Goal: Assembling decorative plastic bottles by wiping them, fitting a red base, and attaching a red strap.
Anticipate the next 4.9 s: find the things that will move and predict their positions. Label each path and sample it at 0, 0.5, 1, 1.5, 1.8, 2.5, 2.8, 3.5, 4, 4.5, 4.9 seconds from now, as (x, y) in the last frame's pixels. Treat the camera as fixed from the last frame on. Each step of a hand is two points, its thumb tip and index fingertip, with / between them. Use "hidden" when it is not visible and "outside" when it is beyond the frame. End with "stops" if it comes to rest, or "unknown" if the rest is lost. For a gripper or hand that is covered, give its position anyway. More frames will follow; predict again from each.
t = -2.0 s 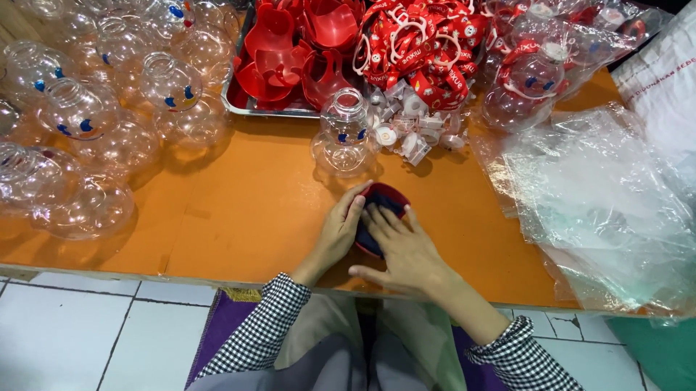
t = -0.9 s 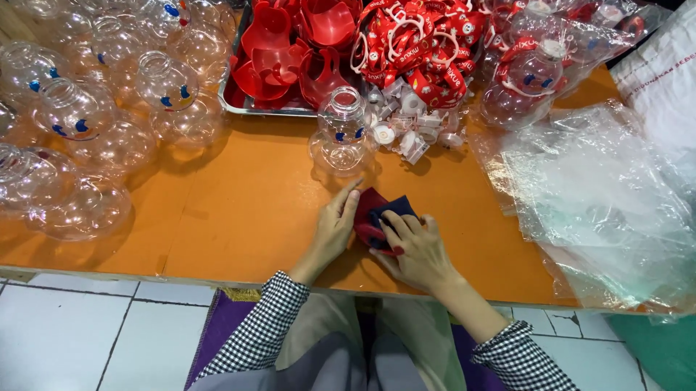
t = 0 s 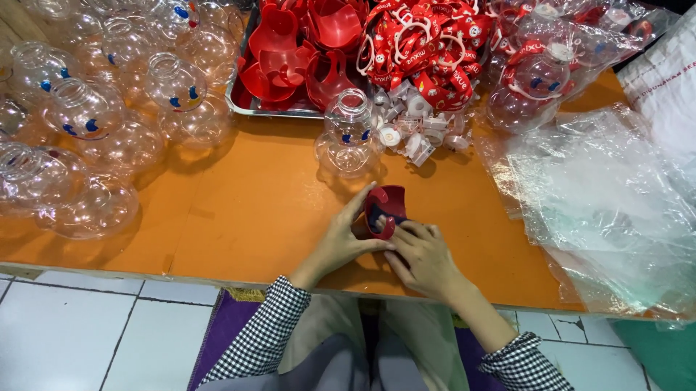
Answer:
dark blue wiping cloth: (386, 220) (402, 232) (395, 217) (396, 199) (394, 223) (410, 229) (399, 222) (395, 227) (387, 216) (385, 215) (399, 212)
left hand: (392, 251)/(376, 182) (388, 244)/(373, 182) (383, 233)/(372, 179) (382, 232)/(368, 176) (384, 235)/(371, 181) (385, 238)/(372, 179) (381, 233)/(368, 176) (370, 203)/(375, 194) (381, 220)/(366, 178) (374, 223)/(371, 177) (377, 212)/(371, 176)
right hand: (386, 253)/(382, 235) (387, 257)/(379, 243) (371, 261)/(371, 225) (364, 252)/(368, 204) (377, 257)/(371, 232) (392, 252)/(383, 235) (385, 251)/(374, 231) (382, 256)/(371, 234) (377, 242)/(377, 219) (373, 243)/(375, 214) (400, 237)/(387, 208)

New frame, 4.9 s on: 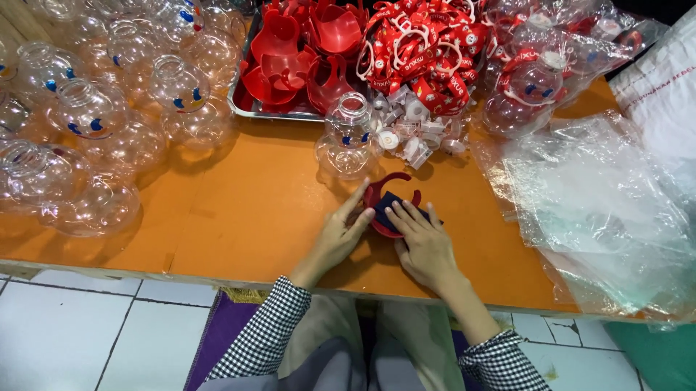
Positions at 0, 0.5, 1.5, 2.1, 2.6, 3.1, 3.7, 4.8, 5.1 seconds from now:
red plastic cape-shaped base: (382, 204) (369, 209) (364, 214) (367, 215) (370, 213) (369, 210) (367, 206) (440, 157) (430, 148)
dark blue wiping cloth: (396, 212) (385, 212) (378, 199) (367, 203) (404, 244) (445, 178) (452, 187) stops
clear snowman bottle with blue eyes: (350, 137) (350, 137) (350, 137) (350, 137) (350, 137) (350, 137) (350, 137) (358, 171) (377, 199)
left hand: (375, 211)/(369, 176) (391, 241)/(359, 174) (385, 242)/(363, 176) (380, 244)/(368, 173) (381, 239)/(360, 175) (382, 246)/(345, 180) (391, 238)/(344, 196) (368, 196)/(340, 145) (381, 235)/(357, 163)
right hand: (397, 236)/(384, 209) (399, 241)/(383, 215) (370, 252)/(379, 198) (345, 236)/(361, 191) (396, 249)/(383, 234) (419, 192)/(433, 167) (378, 214)/(386, 187) (462, 170)/(463, 165) (454, 155)/(459, 140)

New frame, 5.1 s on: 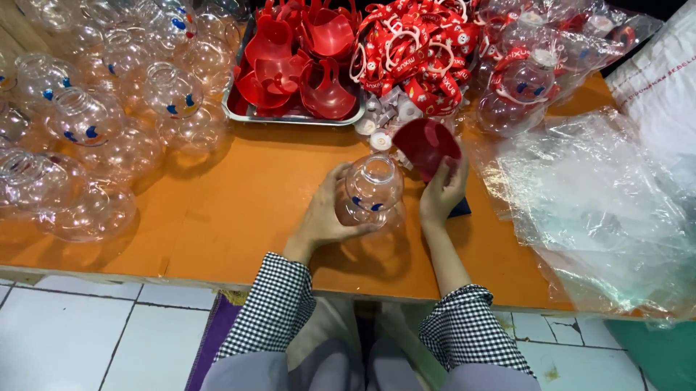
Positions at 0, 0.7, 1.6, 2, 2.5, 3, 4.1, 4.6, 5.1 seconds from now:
red plastic cape-shaped base: (425, 148) (366, 148) (364, 152) (361, 154) (361, 152) (361, 152) (370, 182) stops
clear snowman bottle with blue eyes: (371, 199) (369, 194) (373, 194) (374, 192) (371, 189) (370, 188) (371, 180) stops
left hand: (377, 235)/(352, 164) (378, 231)/(348, 151) (383, 232)/(361, 163) (384, 228)/(360, 171) (384, 221)/(356, 164) (384, 222)/(353, 176) (388, 223)/(346, 166) (384, 223)/(343, 163) (383, 223)/(336, 163)
right hand: (449, 154)/(454, 139) (383, 147)/(375, 131) (381, 160)/(385, 133) (389, 160)/(384, 141) (398, 164)/(394, 142) (393, 161)/(389, 143) (410, 175)/(402, 162) (384, 195)/(394, 165) (399, 186)/(410, 164)

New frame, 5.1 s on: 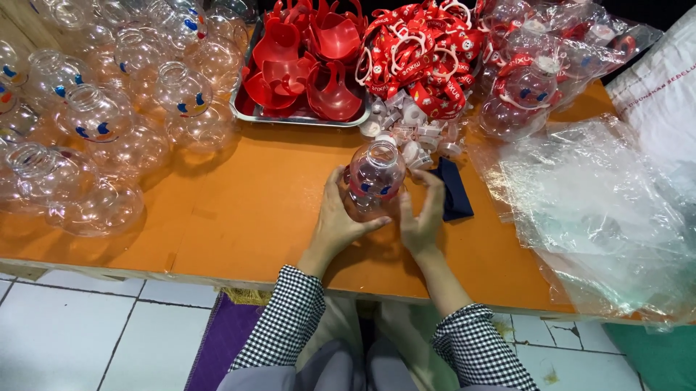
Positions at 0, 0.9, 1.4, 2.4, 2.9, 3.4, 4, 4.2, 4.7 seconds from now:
white bottle cap with red center: hidden (430, 174) (429, 154) (383, 151) stops
right hand: (404, 191)/(414, 169) (419, 176)/(441, 174) (410, 156)/(428, 142) (368, 163)/(377, 143) (368, 162)/(371, 141) (384, 160)/(375, 134) (377, 165)/(369, 145) (378, 166)/(369, 146) (365, 161)/(382, 147)

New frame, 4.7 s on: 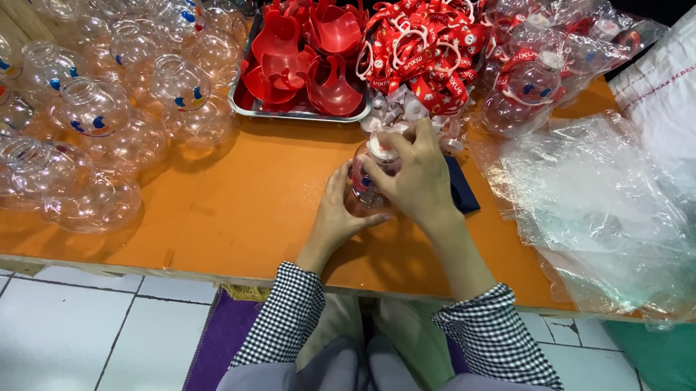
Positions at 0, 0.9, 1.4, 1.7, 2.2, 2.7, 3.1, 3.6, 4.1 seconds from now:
right hand: (365, 158)/(382, 143) (378, 159)/(379, 118) (359, 147)/(392, 145) (384, 168)/(392, 146) (369, 154)/(401, 143) (369, 154)/(400, 144) (368, 143)/(397, 112) (373, 162)/(380, 133) (378, 159)/(385, 131)

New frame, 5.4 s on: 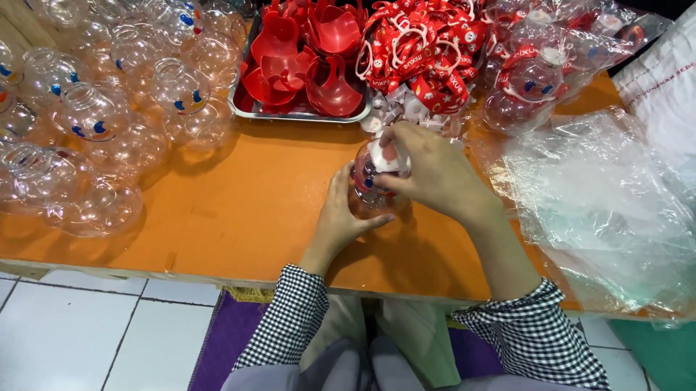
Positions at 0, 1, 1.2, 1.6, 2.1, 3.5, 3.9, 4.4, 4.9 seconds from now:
white bottle cap with red center: (388, 154) (453, 122) stops
white bottle cap: hidden (419, 162) (420, 162) (425, 145) (386, 146) stops
right hand: (378, 182)/(383, 151) (450, 143)/(454, 134) (422, 170)/(425, 157) (427, 149)/(427, 144) (388, 158)/(390, 153) (367, 152)/(390, 140) (383, 162)/(372, 137) (372, 158)/(385, 121) (372, 163)/(368, 131)

